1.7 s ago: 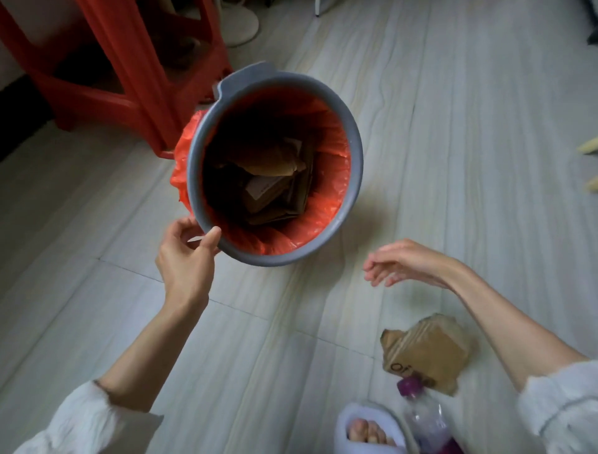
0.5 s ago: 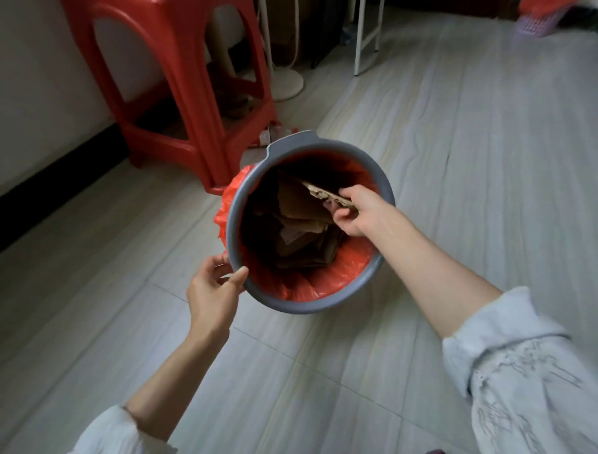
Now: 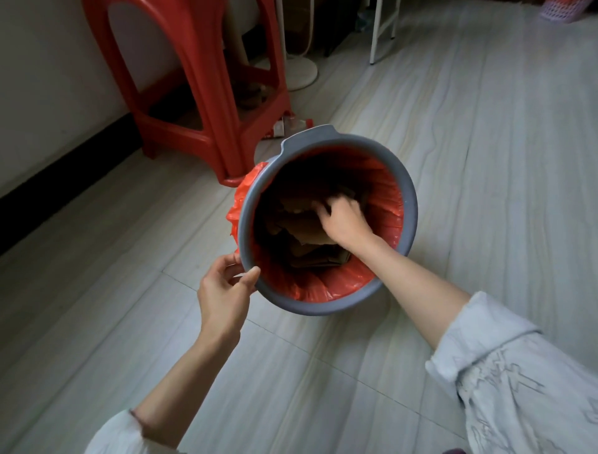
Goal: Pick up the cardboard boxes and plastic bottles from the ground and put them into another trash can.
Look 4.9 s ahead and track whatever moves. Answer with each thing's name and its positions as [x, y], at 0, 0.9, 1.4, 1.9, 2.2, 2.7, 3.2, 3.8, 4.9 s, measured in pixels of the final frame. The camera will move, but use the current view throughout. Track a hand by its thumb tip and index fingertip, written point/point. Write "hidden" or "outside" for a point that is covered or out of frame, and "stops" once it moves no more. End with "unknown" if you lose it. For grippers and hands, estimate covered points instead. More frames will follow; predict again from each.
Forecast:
gray trash can with red liner: [324, 222] [339, 217] [323, 197] [317, 203] [320, 207] [247, 177] [144, 204] [98, 225] [98, 225]
torn brown cardboard piece: [306, 225] [352, 233] [327, 204] [310, 207] [298, 215] [237, 217] [103, 218] hidden hidden
plastic bottle with purple cap and label: hidden outside [414, 348] [340, 170] [306, 169] [226, 198] [103, 216] [70, 189] [70, 189]
left hand: [255, 267]/[252, 259] [297, 270]/[293, 268] [268, 247]/[265, 244] [250, 248]/[245, 244] [242, 251]/[238, 244] [191, 244]/[180, 241] [29, 244]/[31, 243] outside [282, 191]/[273, 181]
right hand: [317, 203]/[321, 201] outside [421, 279]/[417, 280] [387, 141]/[407, 141] [296, 167]/[309, 143] [217, 196]/[218, 168] [84, 188]/[85, 173] [107, 139]/[117, 142] [307, 142]/[307, 139]

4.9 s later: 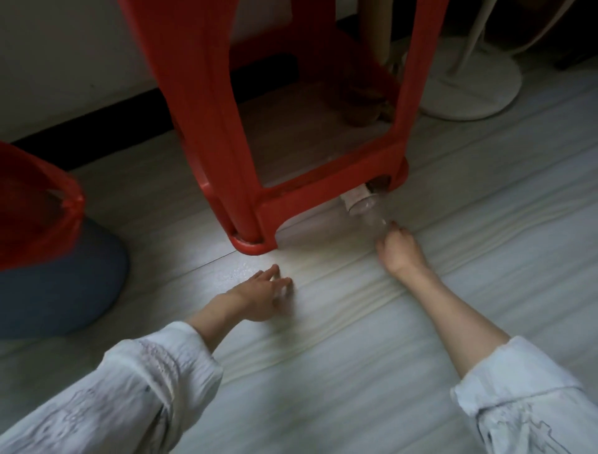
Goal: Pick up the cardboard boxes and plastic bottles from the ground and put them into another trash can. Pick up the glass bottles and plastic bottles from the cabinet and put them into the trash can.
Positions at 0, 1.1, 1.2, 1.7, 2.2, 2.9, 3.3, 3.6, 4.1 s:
gray trash can with red liner: [51, 248] [51, 248] [51, 248] [51, 248] [7, 232] outside outside stops
plastic bottle with red cap and label: [363, 202] outside outside outside outside outside outside stops
left hand: [284, 306]/[291, 271] outside outside outside outside outside outside unknown

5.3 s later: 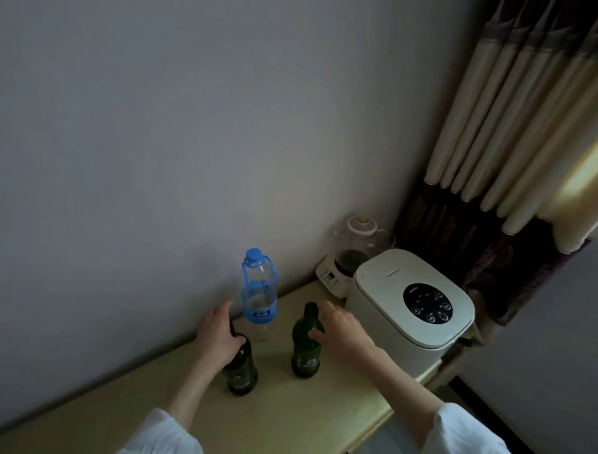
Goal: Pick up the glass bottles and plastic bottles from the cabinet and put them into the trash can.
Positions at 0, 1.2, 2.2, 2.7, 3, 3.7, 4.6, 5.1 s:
dark green glass bottle: [239, 363] outside outside outside outside outside outside outside
green Lowen glass bottle: [306, 344] outside outside outside outside outside outside outside
left hand: [243, 336]/[230, 298] [441, 431]/[435, 408] outside outside outside outside outside outside
right hand: [309, 330]/[318, 305] outside outside outside outside outside outside outside

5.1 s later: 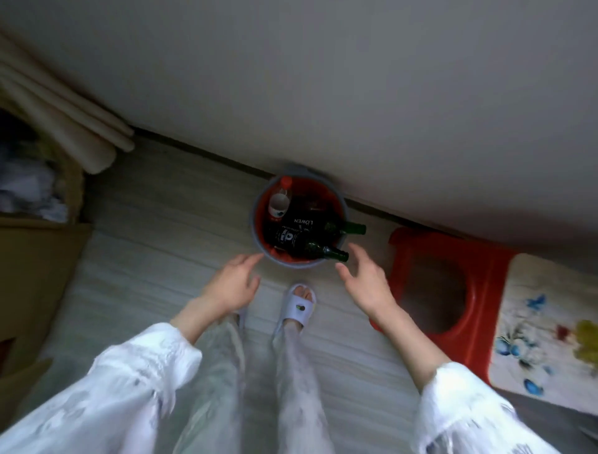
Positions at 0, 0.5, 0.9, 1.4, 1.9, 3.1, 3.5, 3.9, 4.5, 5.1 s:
large plastic bottle with blue cap and handle: hidden hidden hidden hidden hidden hidden outside [181, 324] [303, 235] [309, 225]
left hand: [259, 274]/[261, 249] outside unknown
right hand: [337, 265]/[348, 244] outside unknown

